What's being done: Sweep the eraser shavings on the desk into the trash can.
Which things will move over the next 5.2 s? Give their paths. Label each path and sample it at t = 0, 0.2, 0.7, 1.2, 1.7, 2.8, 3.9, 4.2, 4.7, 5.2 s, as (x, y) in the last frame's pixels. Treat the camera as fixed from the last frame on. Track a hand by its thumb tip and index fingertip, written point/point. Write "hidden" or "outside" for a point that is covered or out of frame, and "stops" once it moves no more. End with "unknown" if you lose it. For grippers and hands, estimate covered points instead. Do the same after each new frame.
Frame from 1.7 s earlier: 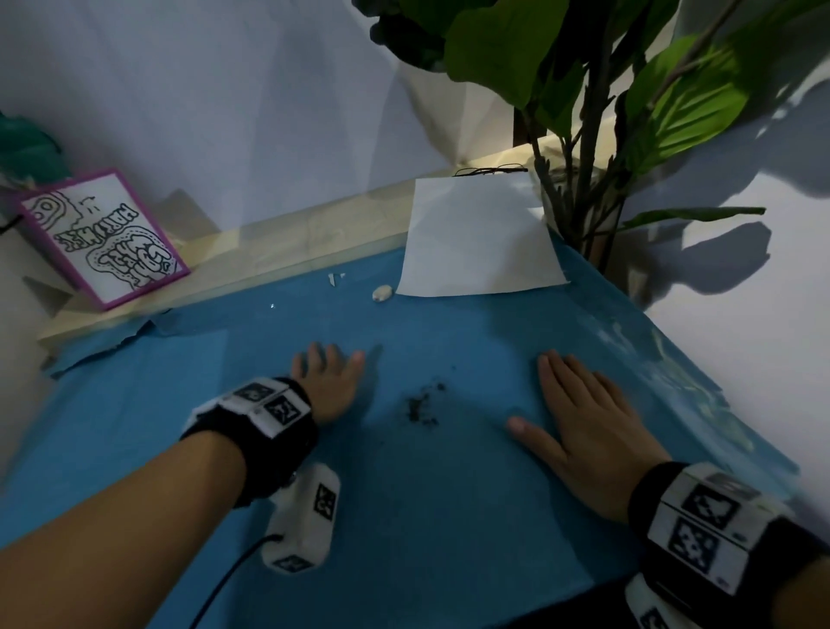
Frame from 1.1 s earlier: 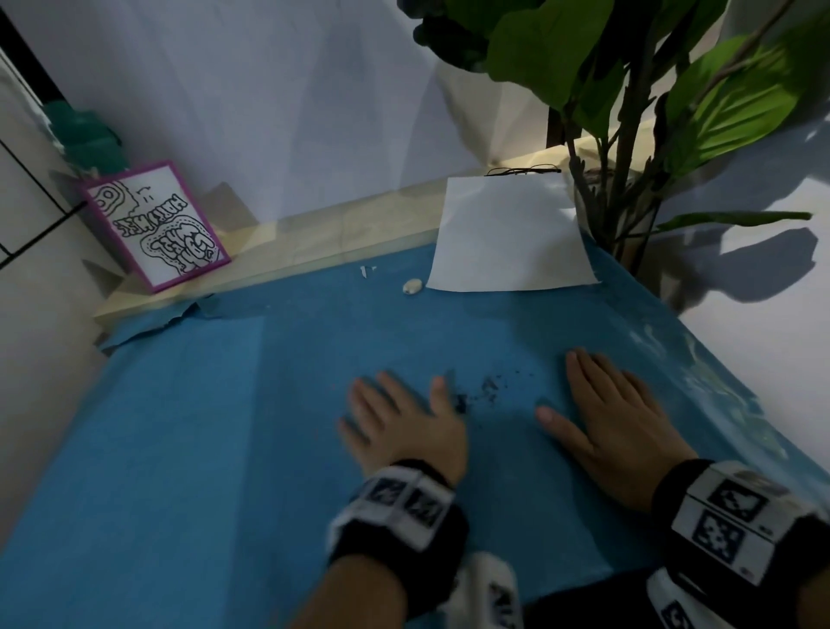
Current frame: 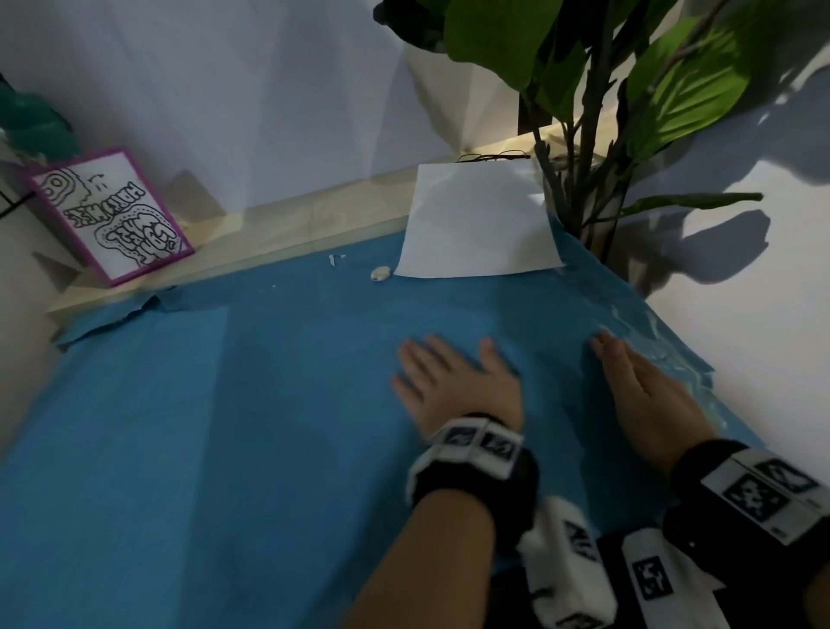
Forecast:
dark eraser shavings: hidden hidden (498, 370) (498, 370) (498, 370) (498, 370) (498, 370) (638, 435) stops
black trash can: hidden hidden hidden hidden hidden hidden (764, 604) (764, 604) (764, 604) outside
left hand: (482, 344)/(424, 337) (505, 313)/(490, 302) (455, 299)/(445, 310) (416, 316)/(395, 313) (561, 327)/(548, 325) (507, 338)/(481, 322) (512, 328)/(485, 318) (604, 343)/(594, 345) (592, 347)/(568, 337) (614, 317)/(577, 326)
right hand: (602, 341)/(591, 331) (602, 341)/(592, 330) (600, 345)/(592, 332) (594, 352)/(586, 329) (593, 351)/(586, 331) (677, 316)/(596, 326) (678, 416)/(648, 370) (677, 409)/(654, 373) (804, 546)/(821, 546) outside

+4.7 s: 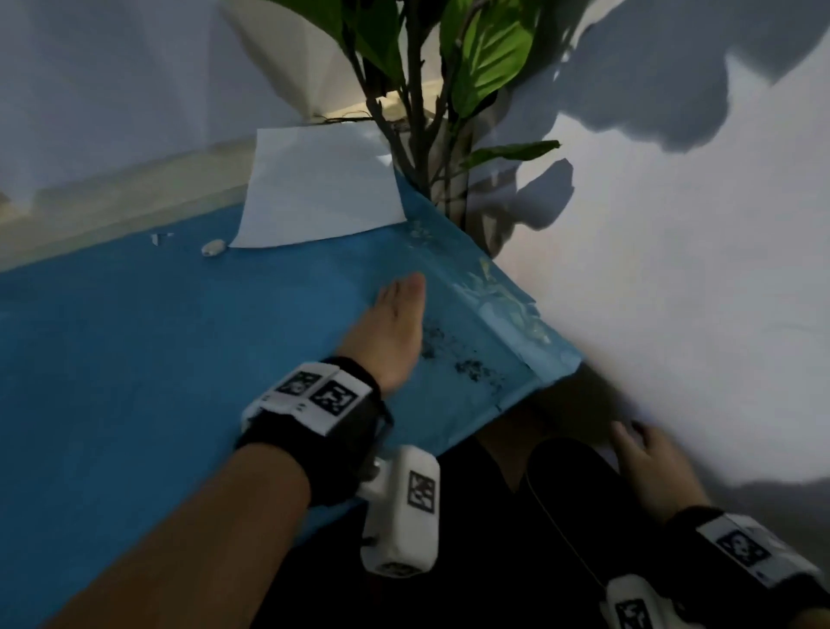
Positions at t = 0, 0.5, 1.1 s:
black trash can: (577, 499) (594, 501) (576, 516)
left hand: (414, 287)/(402, 284) (416, 252)/(412, 273) (427, 279)/(418, 284)
right hand: (608, 428)/(622, 425) (633, 600)/(639, 561) (631, 513)/(623, 499)

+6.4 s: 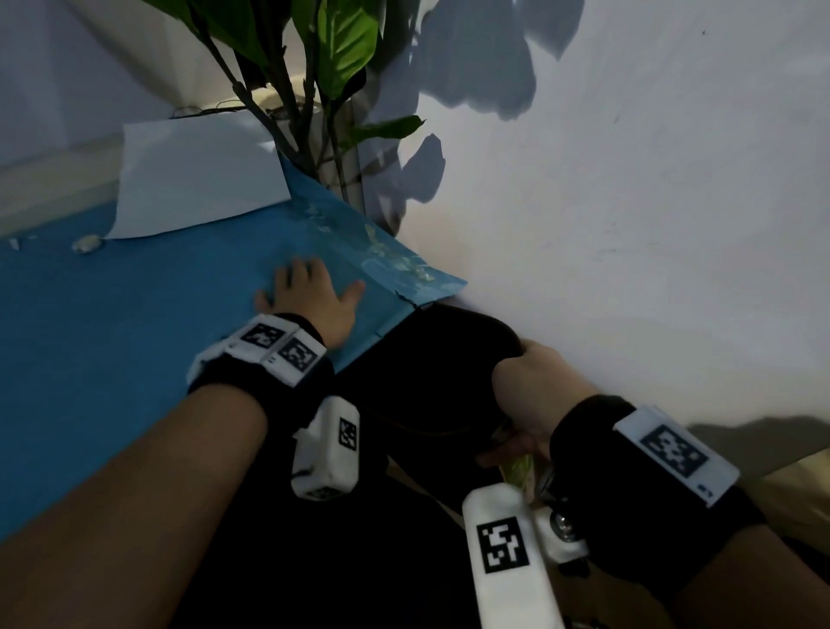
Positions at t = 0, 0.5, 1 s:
left hand: (352, 283)/(310, 261) (364, 250)/(357, 262) (486, 344)/(471, 388)

